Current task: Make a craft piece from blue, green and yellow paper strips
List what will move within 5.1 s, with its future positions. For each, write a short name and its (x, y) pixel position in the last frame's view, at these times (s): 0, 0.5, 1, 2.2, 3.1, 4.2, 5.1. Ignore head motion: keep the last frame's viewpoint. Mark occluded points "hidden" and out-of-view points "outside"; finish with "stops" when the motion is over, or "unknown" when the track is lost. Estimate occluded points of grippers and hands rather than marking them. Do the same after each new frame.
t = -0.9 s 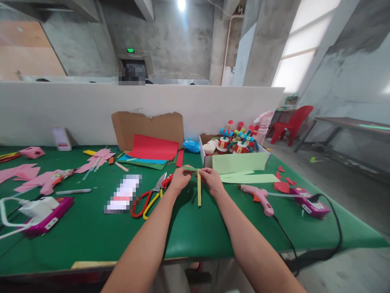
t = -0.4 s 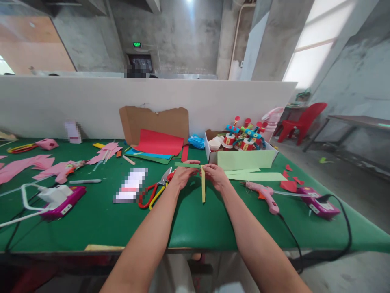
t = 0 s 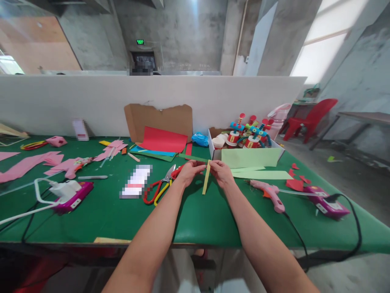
joined yellow and green paper strips: (208, 164) (206, 165) (205, 165) (209, 167) (212, 157) (206, 159) (207, 162)

